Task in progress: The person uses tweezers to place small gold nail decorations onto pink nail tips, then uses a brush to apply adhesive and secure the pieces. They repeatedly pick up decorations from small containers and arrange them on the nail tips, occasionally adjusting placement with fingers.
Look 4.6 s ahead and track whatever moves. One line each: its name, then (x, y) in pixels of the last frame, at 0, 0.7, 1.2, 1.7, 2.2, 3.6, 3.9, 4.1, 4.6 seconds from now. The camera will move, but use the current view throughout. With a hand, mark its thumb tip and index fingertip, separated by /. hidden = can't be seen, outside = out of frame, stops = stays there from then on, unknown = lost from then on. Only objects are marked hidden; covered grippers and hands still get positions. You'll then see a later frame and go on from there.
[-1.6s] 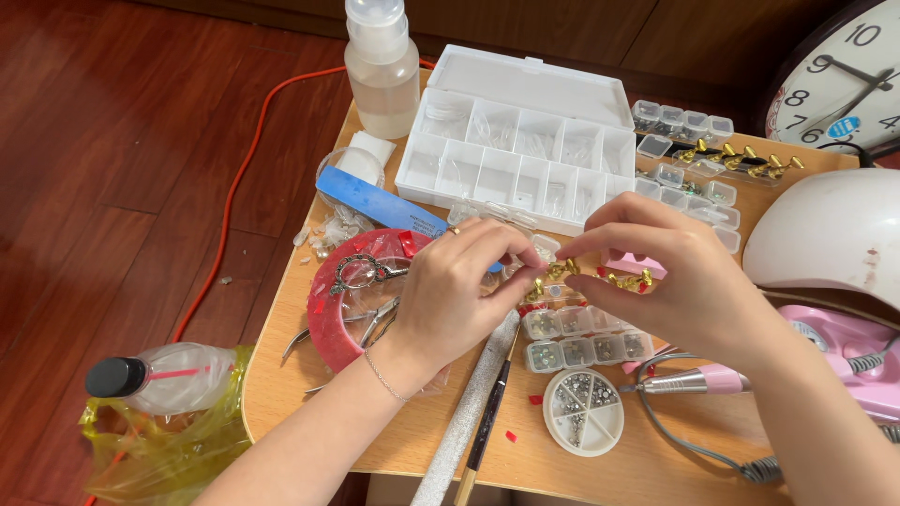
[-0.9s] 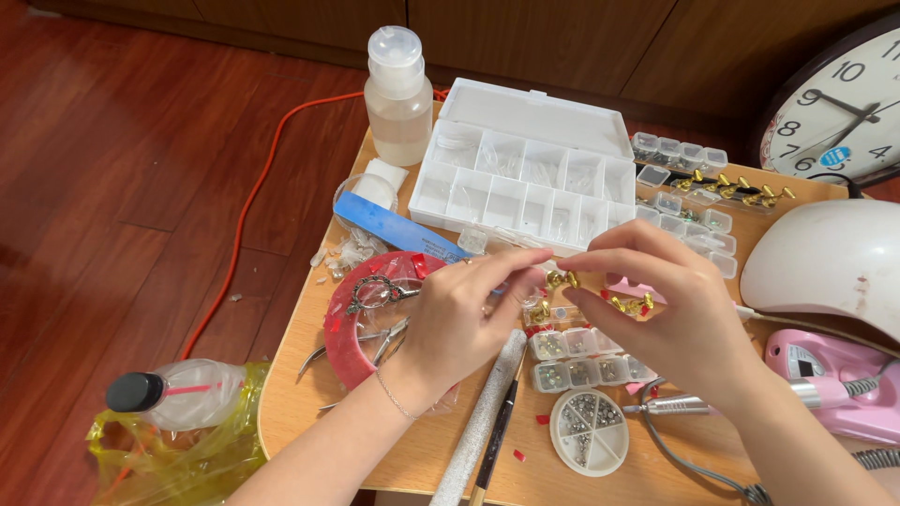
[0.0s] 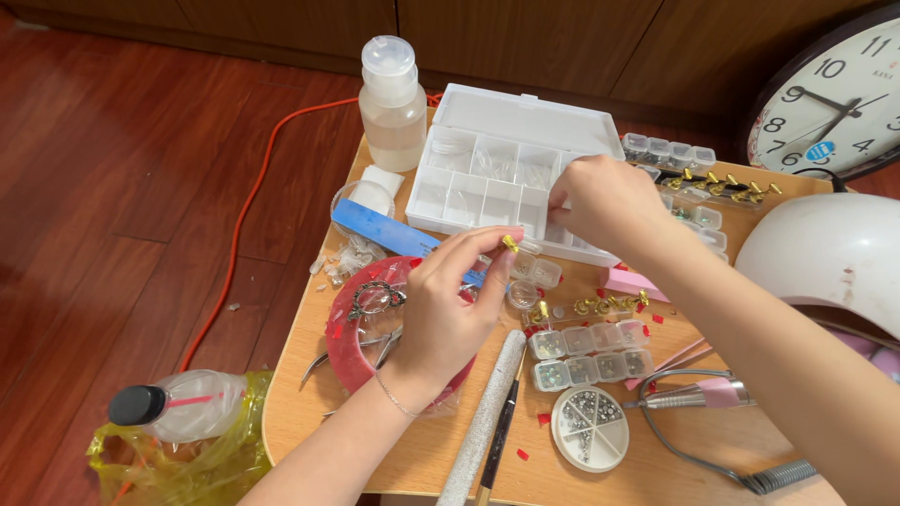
gold nail tip holder: (509, 245) (518, 249) (524, 254) (536, 269) (522, 262) (535, 273) (539, 276) stops
clear false nail tip: hidden (558, 229) (565, 237) (556, 274) (547, 274) stops
left hand: (513, 250)/(520, 237) (520, 257)/(520, 250) (524, 258)/(529, 250) (541, 285)/(539, 267) (542, 278)/(540, 270) (527, 270)/(547, 254) (522, 272)/(551, 262) (521, 273)/(552, 264) (522, 275)/(554, 270)
right hand: (557, 218)/(560, 212) (566, 231)/(568, 221) (574, 251)/(565, 230) (557, 303)/(557, 269) (574, 264)/(545, 277) (552, 298)/(542, 304) stops

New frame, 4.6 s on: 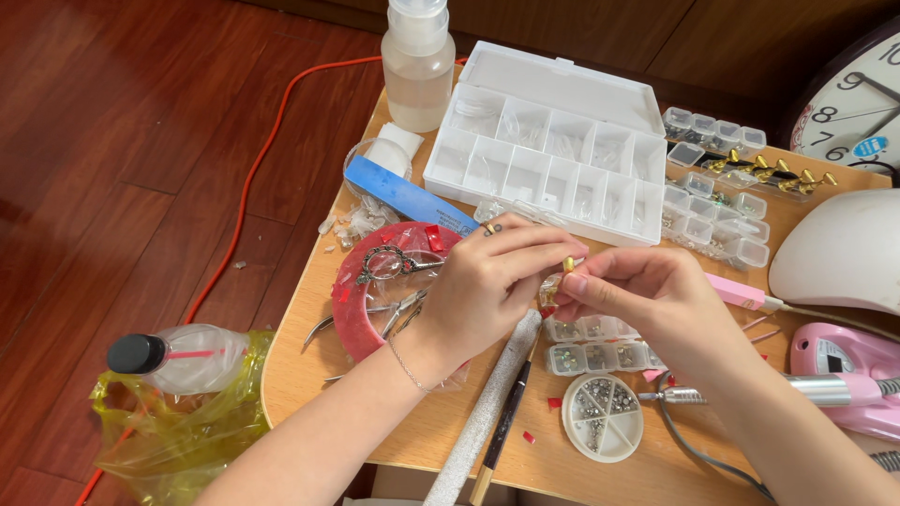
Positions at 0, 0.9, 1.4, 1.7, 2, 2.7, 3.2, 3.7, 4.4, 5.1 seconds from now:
gold nail tip holder: (568, 264) (567, 269) (573, 273) (589, 275) (600, 280) (584, 289) stops
gold nail tip holder: (614, 294) (614, 294) (614, 294) (614, 294) (614, 294) (614, 294) (602, 288) (603, 288) (584, 275) (558, 235)
clear false nail tip: (570, 264) (567, 266) (573, 270) (591, 272) (603, 276) (588, 284) (588, 285) (588, 285) hidden hidden
left hand: (544, 257)/(581, 254) (556, 266)/(579, 260) (558, 266)/(577, 258) (580, 287)/(589, 231) (576, 265)/(578, 236) (570, 288)/(555, 289) (572, 285)/(557, 289) (567, 283)/(554, 284) (576, 280)/(584, 230) (555, 237)/(560, 228)
right hand: (571, 284)/(559, 292) (572, 331)/(567, 320) (584, 296)/(574, 265) (589, 302)/(595, 268) (610, 298)/(606, 270) (602, 306)/(598, 275) (611, 301)/(610, 288) (613, 293)/(611, 282) (602, 285)/(595, 243) (577, 212)/(583, 201)

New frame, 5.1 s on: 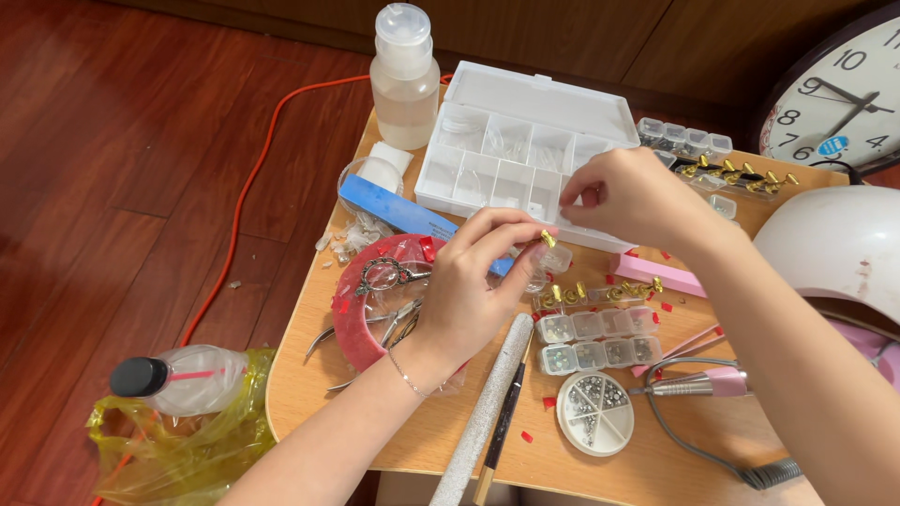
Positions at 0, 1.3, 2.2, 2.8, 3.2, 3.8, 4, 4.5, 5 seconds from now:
gold nail tip holder: (547, 239) (543, 243) (541, 246) (547, 254) (548, 256) (543, 262) (553, 259) (565, 263) (573, 269)
clear false nail tip: (562, 212) (568, 255) (583, 257) (556, 260) (556, 259) (553, 266) (560, 258) (567, 265) (576, 273)
left hand: (544, 241)/(548, 233) (556, 257)/(556, 253) (538, 246)/(556, 230) (532, 248)/(557, 245) (523, 250)/(559, 245) (527, 258)/(551, 258) (548, 260)/(570, 253) (533, 260)/(560, 257) (567, 273)/(573, 261)
right hand: (563, 217)/(569, 207) (582, 264)/(567, 275) (593, 258)/(582, 273) (569, 267)/(559, 284) (564, 271)/(555, 290) (557, 277)/(554, 292) (584, 281)/(558, 311) (574, 308)/(558, 253) (577, 312)/(570, 262)

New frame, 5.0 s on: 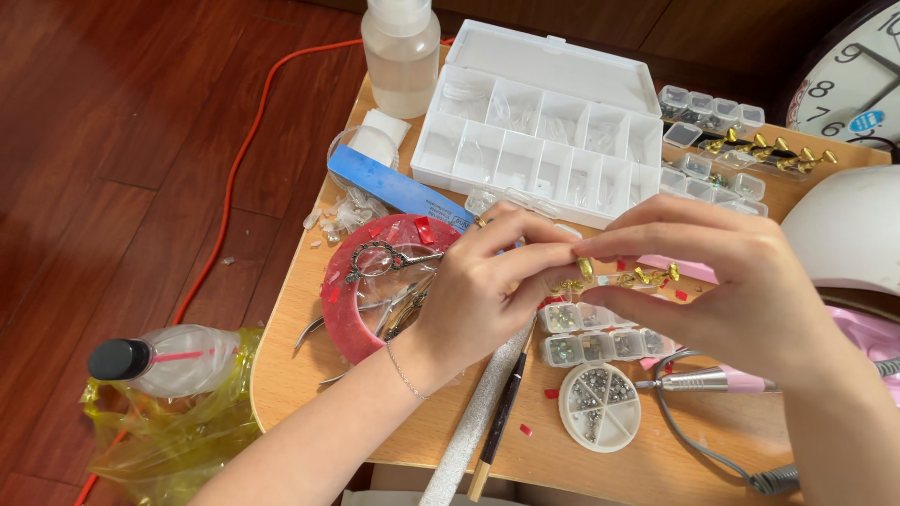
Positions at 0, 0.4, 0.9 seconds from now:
gold nail tip holder: (585, 267) (625, 263) (609, 276)
clear false nail tip: (585, 264) (629, 259) (610, 272)
left hand: (575, 264)/(582, 250) (586, 270)/(592, 240) (557, 283)/(585, 261)
right hand: (584, 308)/(580, 253) (633, 290)/(631, 259) (621, 294)/(605, 271)

